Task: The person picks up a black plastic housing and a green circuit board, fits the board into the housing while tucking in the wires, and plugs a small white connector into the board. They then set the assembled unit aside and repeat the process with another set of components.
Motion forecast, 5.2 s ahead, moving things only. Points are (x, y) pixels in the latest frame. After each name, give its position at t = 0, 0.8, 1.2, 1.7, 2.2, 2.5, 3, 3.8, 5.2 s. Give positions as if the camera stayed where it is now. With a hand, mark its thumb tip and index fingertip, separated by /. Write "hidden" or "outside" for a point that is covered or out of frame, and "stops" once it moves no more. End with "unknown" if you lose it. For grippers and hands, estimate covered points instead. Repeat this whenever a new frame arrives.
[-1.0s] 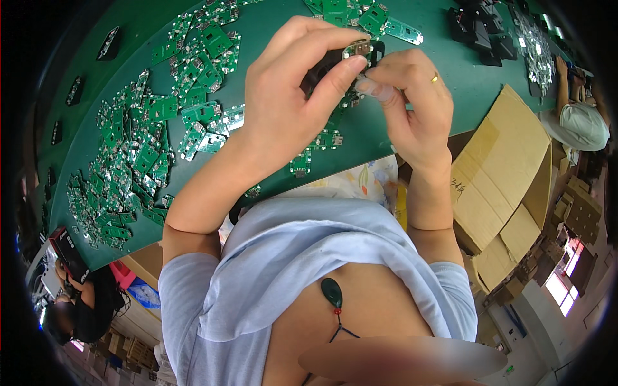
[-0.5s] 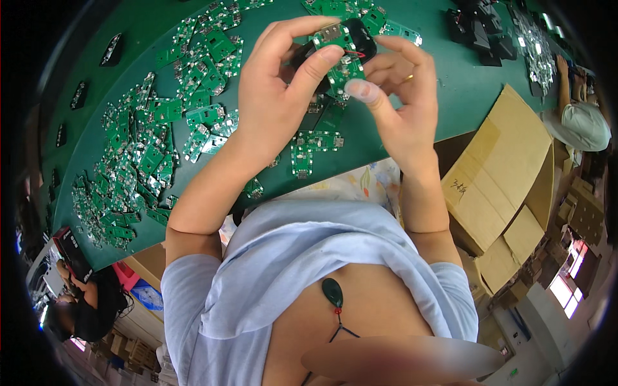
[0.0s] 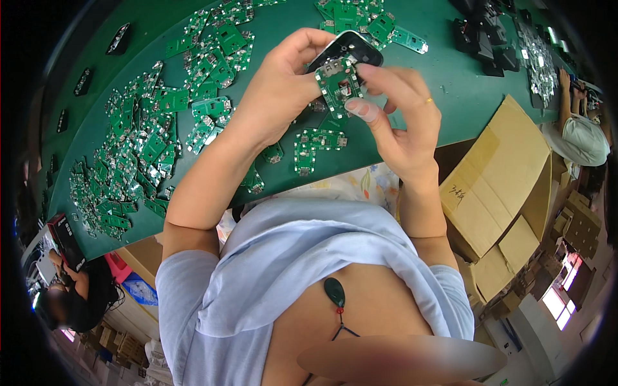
black plastic housing: (346, 50) (330, 47) (321, 37) (312, 22) (316, 22) outside hidden hidden hidden
green circuit board: (339, 85) (337, 43) (328, 34) (326, 19) (315, 21) outside hidden hidden hidden
black plastic housing: hidden hidden hidden hidden hidden hidden outside (305, 52) (330, 45)
green circuit board: hidden hidden hidden hidden hidden hidden hidden (354, 14) (369, 38)
left hand: (344, 76)/(348, 47) (341, 53)/(322, 28) (328, 40)/(312, 21) (327, 31)/(306, 9) (313, 26)/(300, 5) outside outside (305, 40)/(304, 33) (326, 35)/(324, 27)
right hand: (354, 100)/(358, 72) (354, 59)/(348, 47) (344, 49)/(340, 39) (338, 39)/(332, 23) (335, 39)/(324, 15) outside outside (378, 23)/(373, 10) (388, 48)/(378, 37)

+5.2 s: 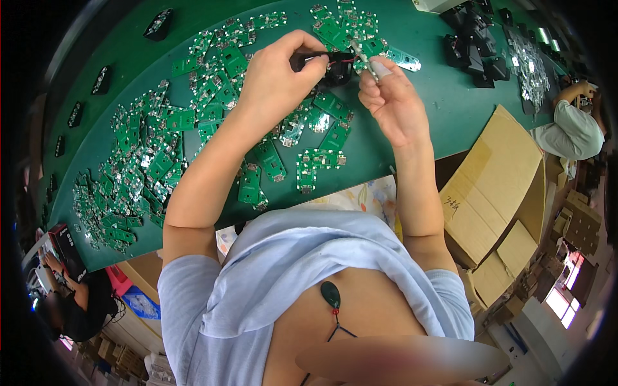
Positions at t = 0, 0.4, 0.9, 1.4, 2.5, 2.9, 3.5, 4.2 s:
black plastic housing: (326, 68) (326, 75) (317, 74) (332, 64) (324, 71) (325, 72) (326, 71) (323, 85)
green circuit board: (363, 60) (353, 51) (347, 73) stops
left hand: (323, 58)/(321, 50) (343, 58)/(334, 54) (345, 72)/(335, 57) (344, 72)/(356, 59) (340, 74)/(340, 59) (340, 76)/(346, 57) (343, 74)/(341, 43) (342, 82)/(345, 53)
right hand: (382, 69)/(371, 58) (376, 67)/(382, 61) (363, 63)/(367, 60) (359, 71)/(371, 71) (362, 90)/(367, 85) (362, 93)/(366, 89) (362, 92)/(370, 92) (357, 91)/(362, 86)

